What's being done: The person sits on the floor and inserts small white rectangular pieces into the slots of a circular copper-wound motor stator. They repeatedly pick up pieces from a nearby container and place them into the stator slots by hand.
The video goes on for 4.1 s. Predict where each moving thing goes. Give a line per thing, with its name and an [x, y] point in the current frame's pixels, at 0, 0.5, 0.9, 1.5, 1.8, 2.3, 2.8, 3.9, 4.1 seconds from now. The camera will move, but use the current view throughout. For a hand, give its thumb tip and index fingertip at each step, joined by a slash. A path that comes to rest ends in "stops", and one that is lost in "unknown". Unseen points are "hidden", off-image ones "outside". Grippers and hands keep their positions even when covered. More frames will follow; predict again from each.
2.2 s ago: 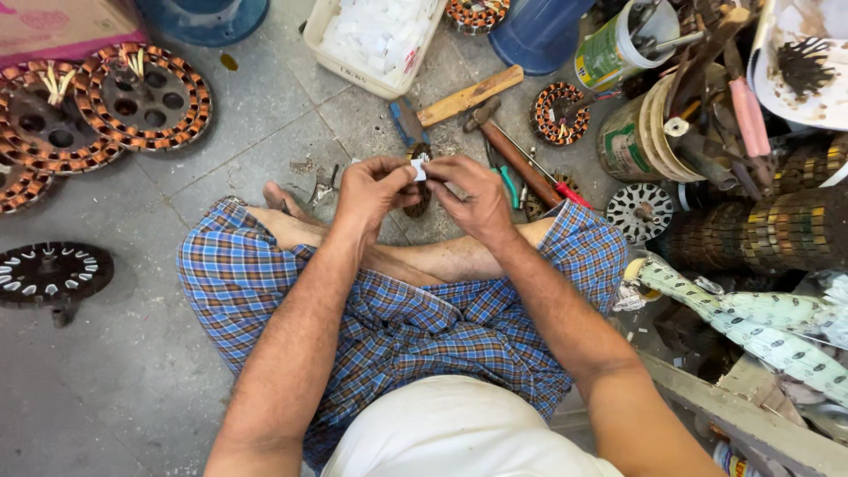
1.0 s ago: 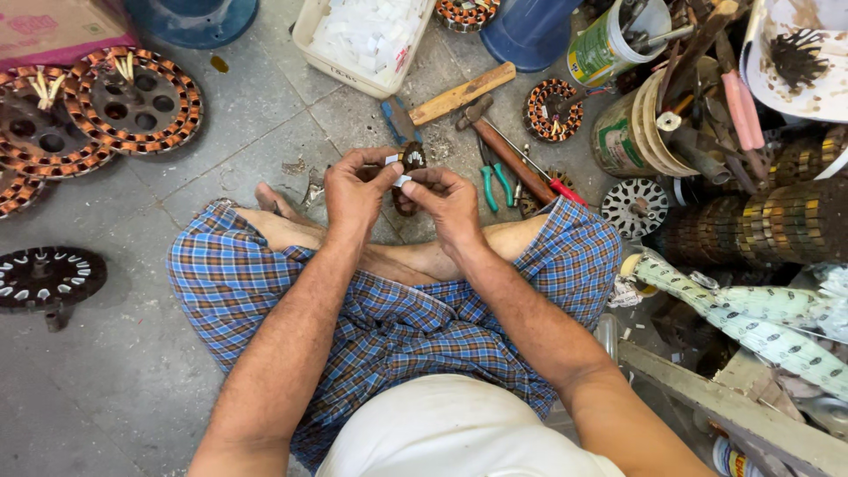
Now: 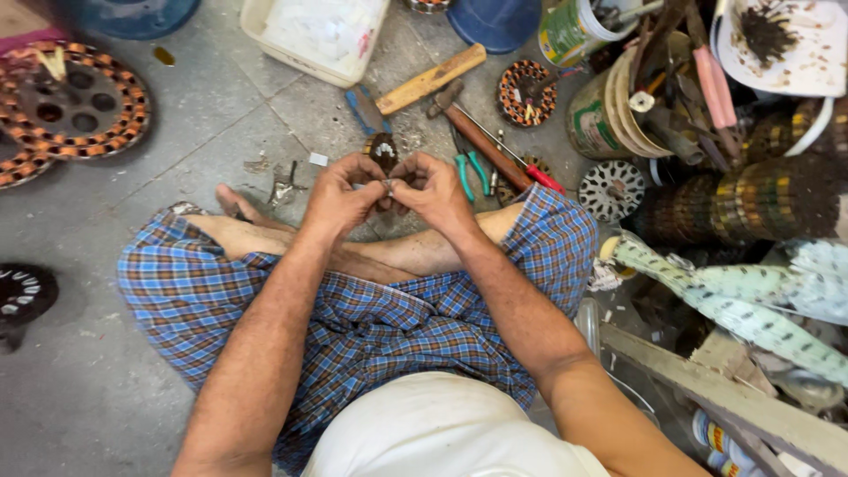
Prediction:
small white insulation piece: [387, 187] [389, 166] [381, 169] hidden hidden hidden hidden hidden hidden
small white insulation piece: hidden hidden hidden hidden hidden hidden [386, 177] [386, 198] [383, 197]
left hand: [386, 182]/[381, 178] [375, 178]/[360, 162] [376, 192]/[366, 170] [376, 191]/[363, 167] [377, 189]/[361, 166] [373, 158]/[349, 140] [362, 155]/[363, 136] [384, 195]/[377, 193] [380, 191]/[373, 189]
right hand: [391, 183]/[393, 177] [393, 171]/[395, 158] [383, 175]/[386, 159] [383, 173]/[386, 161] [384, 179]/[384, 167] [394, 186]/[394, 164] [393, 184]/[398, 174] [392, 198]/[391, 187] [390, 210]/[387, 184]

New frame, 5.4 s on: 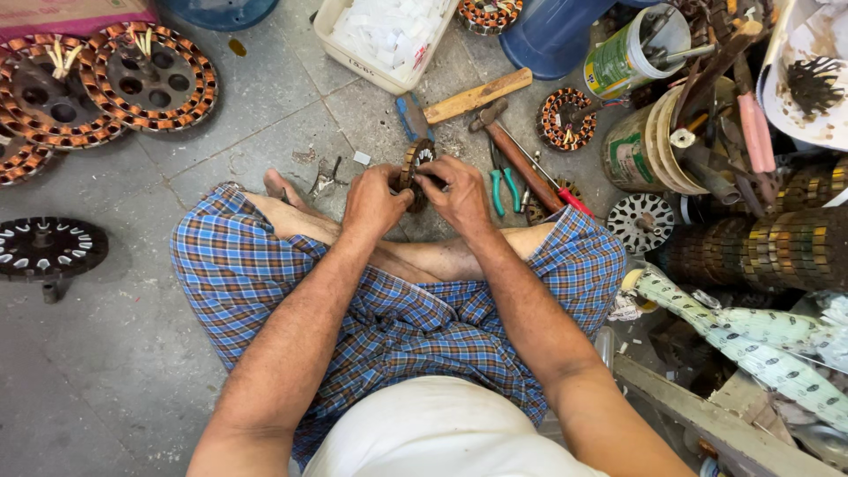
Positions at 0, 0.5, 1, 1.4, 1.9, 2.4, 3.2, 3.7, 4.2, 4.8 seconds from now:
dark slotted motor stator with shaft: [417, 175] [416, 172] [411, 166] [404, 162] [407, 171] [422, 176] [422, 176] [415, 177] stops
small white insulation piece: hidden hidden hidden hidden hidden [430, 171] [422, 198] [415, 172] [414, 169] hidden
left hand: [407, 193]/[401, 173] [408, 189]/[398, 177] [407, 182]/[396, 159] [404, 184]/[391, 150] [393, 153]/[374, 133] [425, 170]/[424, 162] [421, 195]/[416, 190] [406, 182]/[398, 166] [405, 180]/[398, 168] [403, 180]/[396, 173]
right hand: [418, 178]/[420, 168] [417, 187]/[420, 171] [403, 58]/[399, 42] [376, 62]/[374, 49] [389, 29]/[382, 12] [437, 177]/[439, 166] [427, 209]/[427, 189] [417, 174]/[421, 162] [418, 176]/[421, 165] [416, 185]/[417, 172]

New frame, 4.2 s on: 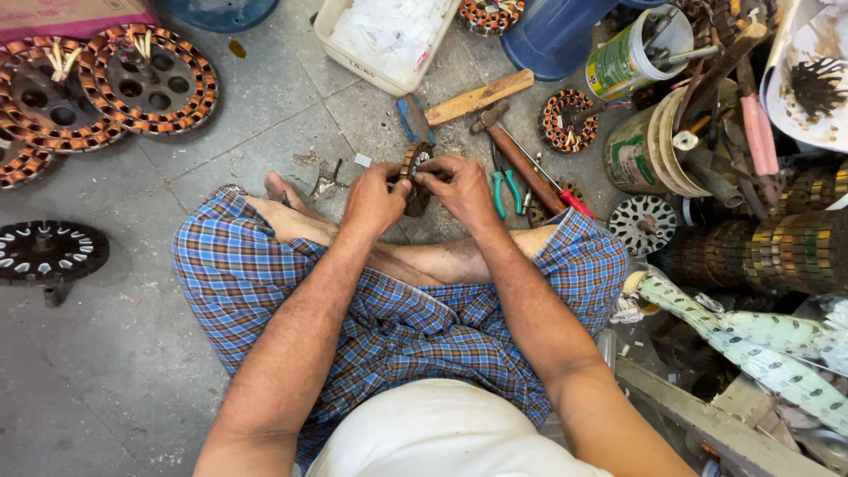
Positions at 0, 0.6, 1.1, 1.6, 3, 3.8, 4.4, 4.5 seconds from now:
dark slotted motor stator with shaft: [416, 178] [418, 175] [413, 168] [405, 163] [420, 174] [415, 182] stops
small white insulation piece: hidden hidden hidden hidden [429, 205] [413, 177] [413, 176] hidden
left hand: [407, 183]/[400, 171] [405, 183]/[398, 176] [402, 186]/[395, 157] [403, 178]/[390, 144] [430, 204]/[424, 203] [408, 192]/[398, 174] stops
right hand: [420, 179]/[423, 168] [419, 188]/[420, 175] [389, 60]/[384, 46] [387, 43]/[379, 32] [433, 203]/[436, 195] [418, 180]/[420, 167] stops

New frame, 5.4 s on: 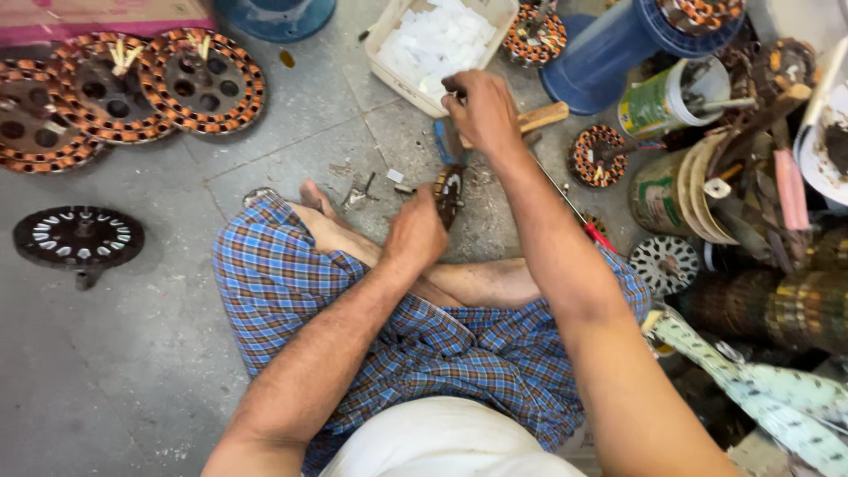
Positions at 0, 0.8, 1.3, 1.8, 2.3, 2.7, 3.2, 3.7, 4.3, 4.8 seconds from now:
small white insulation piece: hidden hidden [471, 212] [464, 217] [458, 219] [455, 200] [457, 197] [456, 197] hidden hidden
left hand: [433, 216]/[427, 193] [438, 209]/[421, 174] [468, 209]/[465, 197] [460, 220]/[460, 213] [450, 213]/[447, 210] [445, 212]/[439, 192] [443, 211]/[437, 192] [442, 211]/[435, 194] [444, 203]/[435, 191] [443, 197]/[435, 177]
right hand: [449, 102]/[450, 86] [436, 86]/[430, 77] [474, 208]/[481, 182] [473, 215]/[473, 208] [463, 228]/[466, 211] [457, 202]/[461, 192] [456, 209]/[464, 187] [455, 205]/[459, 193] [458, 195]/[459, 180] [422, 91]/[418, 74]

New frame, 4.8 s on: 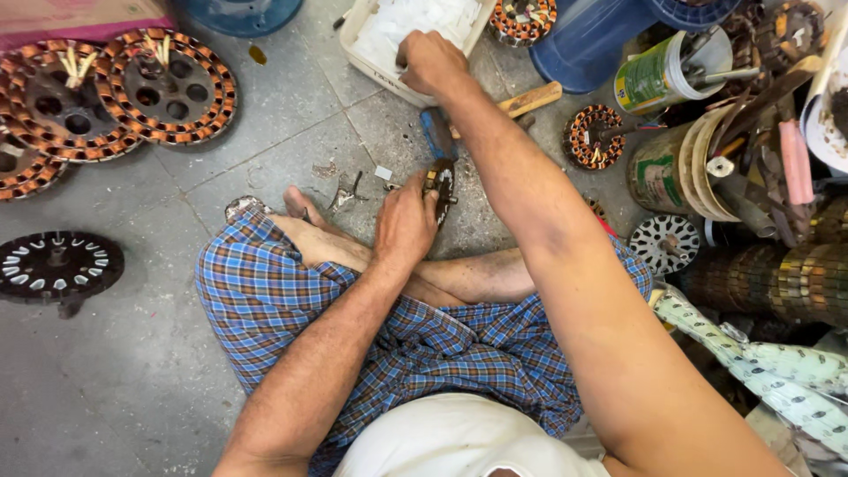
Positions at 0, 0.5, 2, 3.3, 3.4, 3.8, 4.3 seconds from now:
small white insulation piece: hidden [425, 53] [451, 228] [443, 196] [443, 196] hidden hidden
left hand: [433, 191]/[424, 171] [433, 191]/[425, 172] [445, 221]/[439, 218] [433, 208]/[426, 189] stops
right hand: [407, 80]/[400, 62] [418, 58]/[413, 48] [455, 242]/[457, 221] [444, 199]/[448, 187] [445, 201]/[447, 189] [446, 208]/[448, 195] [451, 120]/[450, 102]

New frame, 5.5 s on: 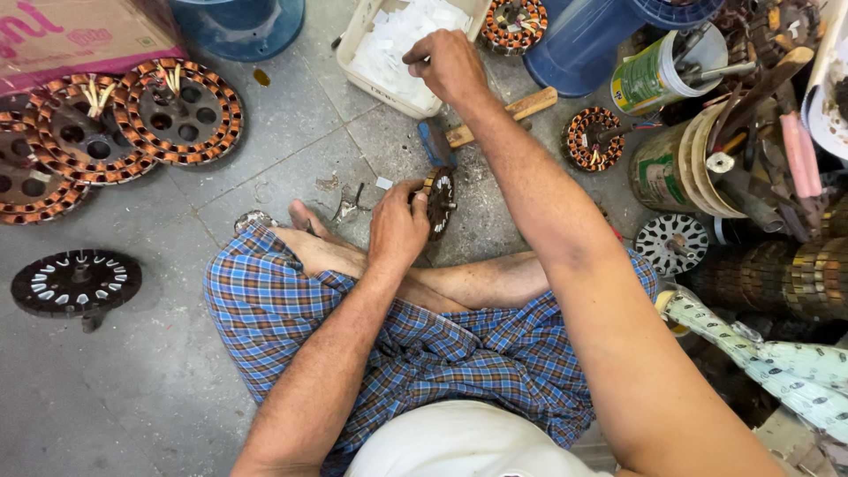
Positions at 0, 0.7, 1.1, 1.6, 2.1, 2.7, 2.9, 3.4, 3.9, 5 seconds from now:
dark slotted motor stator with shaft: [439, 201] [450, 218] [450, 218] [450, 218] [444, 217] [441, 216] [439, 212] [435, 209] [437, 205] [448, 211]
small white insulation piece: [424, 61] [444, 185] [457, 229] [450, 228] [442, 206] hidden hidden hidden hidden hidden
left hand: [420, 193]/[418, 182] [440, 196]/[434, 185] [454, 231]/[451, 227] [442, 227]/[437, 224] [434, 224]/[428, 201] [434, 219]/[425, 201] [432, 226]/[423, 200] [435, 211]/[422, 192] [435, 209]/[422, 201] [447, 244]/[444, 241]
right hand: [413, 69]/[406, 59] [453, 186]/[451, 163] [464, 230]/[466, 222] [457, 240]/[456, 220] [444, 207]/[447, 194] [444, 210]/[448, 200] [447, 215]/[445, 202] [407, 86]/[402, 74] [419, 68]/[405, 58] [456, 249]/[458, 240]

